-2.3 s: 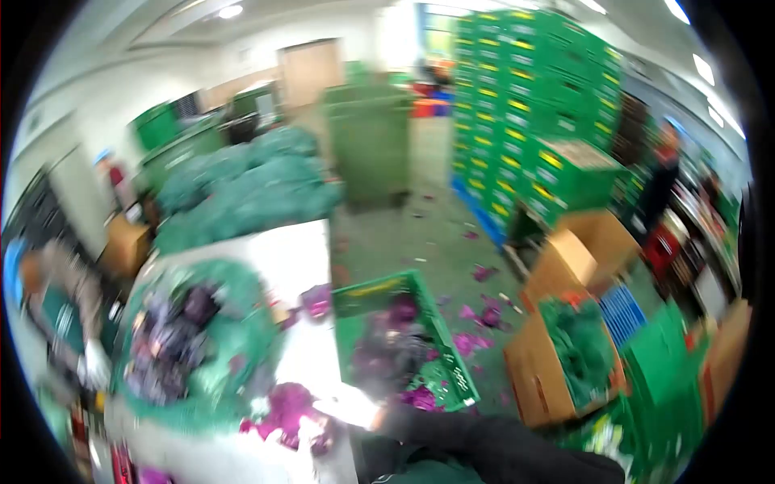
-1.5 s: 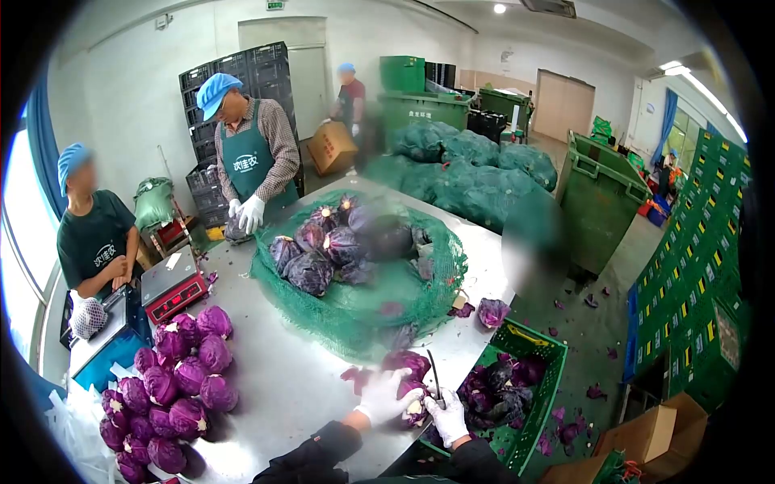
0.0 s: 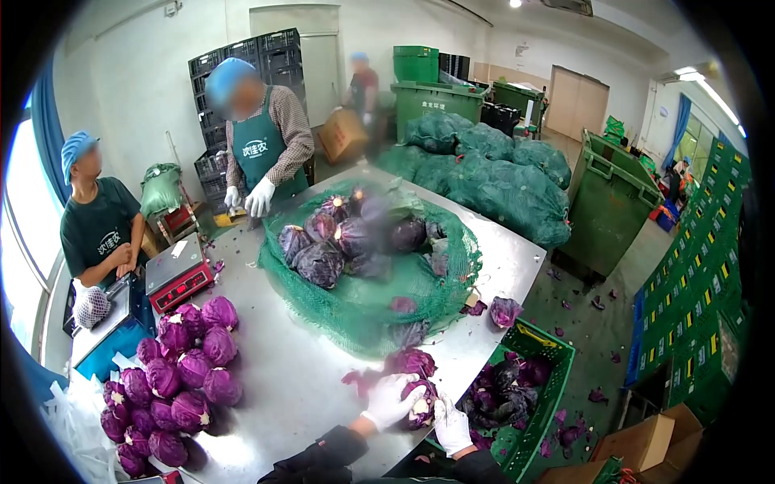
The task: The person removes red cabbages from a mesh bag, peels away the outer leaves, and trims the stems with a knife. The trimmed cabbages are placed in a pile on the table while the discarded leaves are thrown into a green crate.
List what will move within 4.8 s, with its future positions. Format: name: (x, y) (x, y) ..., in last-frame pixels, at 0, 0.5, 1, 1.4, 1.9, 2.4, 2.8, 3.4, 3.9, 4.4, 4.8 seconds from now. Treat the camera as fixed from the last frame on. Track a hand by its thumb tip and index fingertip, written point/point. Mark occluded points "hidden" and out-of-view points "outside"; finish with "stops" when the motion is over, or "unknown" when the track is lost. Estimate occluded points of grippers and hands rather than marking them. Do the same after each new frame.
red cabbage: (414, 403) (414, 402) (415, 402) (416, 400) (416, 399) (420, 397) (424, 398) (435, 392) (428, 394) (432, 389) (435, 388)
curved knife: (437, 397) (437, 397) (436, 397) (437, 396) (438, 396) (456, 390) (468, 386) (460, 375) (467, 382) (472, 389) hidden
bunch of loose purple cabbage leaves: (408, 365) (408, 365) (408, 365) (408, 365) (408, 365) (408, 365) (408, 365) (408, 365) (451, 391) (449, 398) (453, 388)
left hand: (420, 392)/(416, 378) (421, 391)/(416, 378) (422, 391)/(415, 377) (420, 389)/(416, 376) (420, 388)/(417, 375) (407, 394)/(408, 379) (408, 395)/(407, 379) (434, 394)/(438, 368) (426, 396)/(427, 374) stops
right hand: (436, 405)/(439, 394) (437, 404)/(440, 393) (436, 405)/(440, 394) (436, 416)/(437, 401) (439, 404)/(444, 387) (432, 398)/(455, 375) (454, 398)/(461, 389) (454, 387)/(457, 385) (460, 404)/(465, 392) (471, 403)/(466, 395) (455, 397)/(462, 388)

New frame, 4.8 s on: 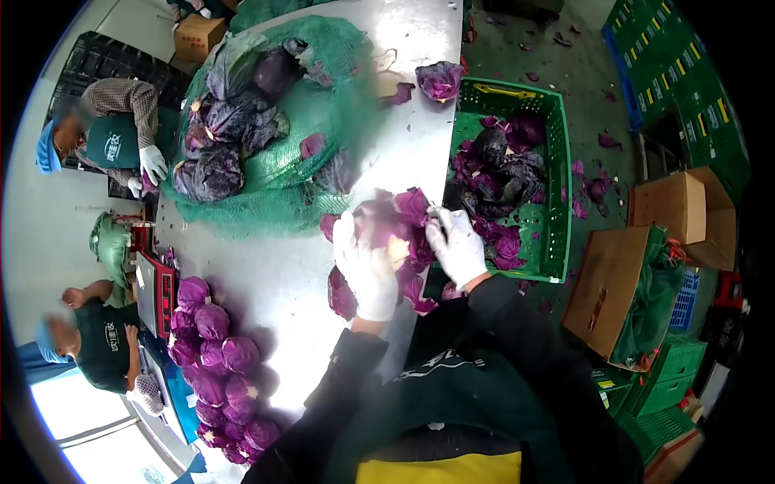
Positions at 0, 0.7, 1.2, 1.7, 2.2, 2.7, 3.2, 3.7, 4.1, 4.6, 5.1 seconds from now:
red cabbage: (385, 240) (394, 236) (398, 251) (386, 257) (339, 237) (328, 235) (371, 254) (384, 266) stops
curved knife: hidden hidden (412, 156) (423, 170) (422, 197) (417, 201) (410, 207) (573, 225) (643, 238) (501, 251) (499, 256)
bunch of loose purple cabbage leaves: (415, 220) (430, 215) (418, 209) (415, 209) (407, 200) (393, 177) (402, 176) stops
left hand: (379, 246)/(368, 219) (421, 245)/(379, 216) (408, 272)/(381, 222) (391, 265)/(363, 231) (329, 242)/(323, 217) (281, 234)/(315, 210) (349, 257)/(340, 234) (384, 262)/(360, 247) (382, 258)/(353, 243) (379, 262)/(370, 240) (382, 261)/(371, 241)
right hand: (426, 228)/(430, 209) (445, 200)/(445, 188) (412, 204)/(432, 166) (410, 224)/(423, 182) (407, 225)/(411, 210) (411, 172)/(412, 150) (392, 257)/(392, 219) (706, 189)/(703, 179) (657, 200)/(653, 188) (491, 247)/(485, 234) (487, 258)/(480, 246)

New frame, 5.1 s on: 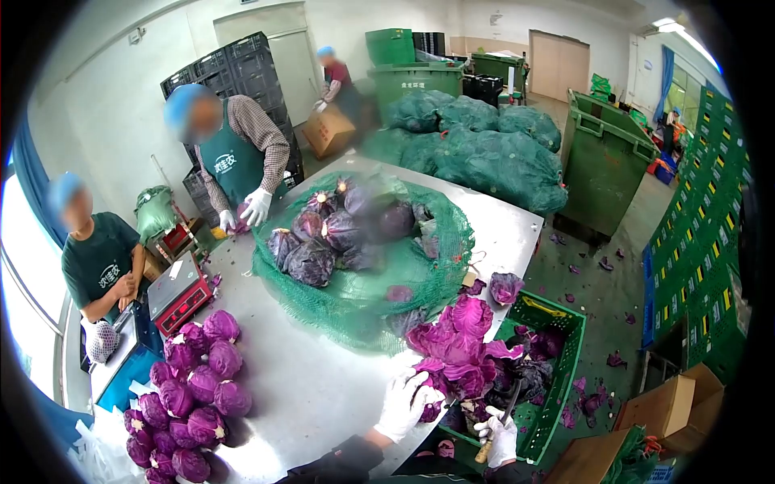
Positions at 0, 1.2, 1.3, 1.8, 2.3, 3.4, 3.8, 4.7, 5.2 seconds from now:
red cabbage: (420, 397) (422, 398) (422, 399) (422, 396) (421, 396) (426, 397) (408, 409) (410, 421) (394, 413)
curved knife: (501, 419) (505, 423) (503, 423) (454, 410) (434, 391) hidden hidden (473, 363) (466, 371)
bunch of loose purple cabbage leaves: (457, 345) (457, 345) (457, 345) (457, 345) (457, 345) (457, 345) (457, 346) (457, 346) (481, 340)
left hand: (424, 392)/(425, 375) (425, 394)/(425, 375) (428, 397)/(425, 376) (430, 418)/(407, 373) (431, 416)/(418, 374) (432, 418)/(413, 377) (418, 430)/(398, 396) (421, 438)/(417, 406) (401, 414)/(393, 388)
right hand: (493, 418)/(490, 410) (495, 421)/(493, 412) (494, 421)/(492, 412) (470, 415)/(474, 395) (441, 401)/(447, 375) (452, 386)/(450, 368) (442, 386)/(452, 370) (463, 376)/(464, 375) (534, 352)/(550, 342)

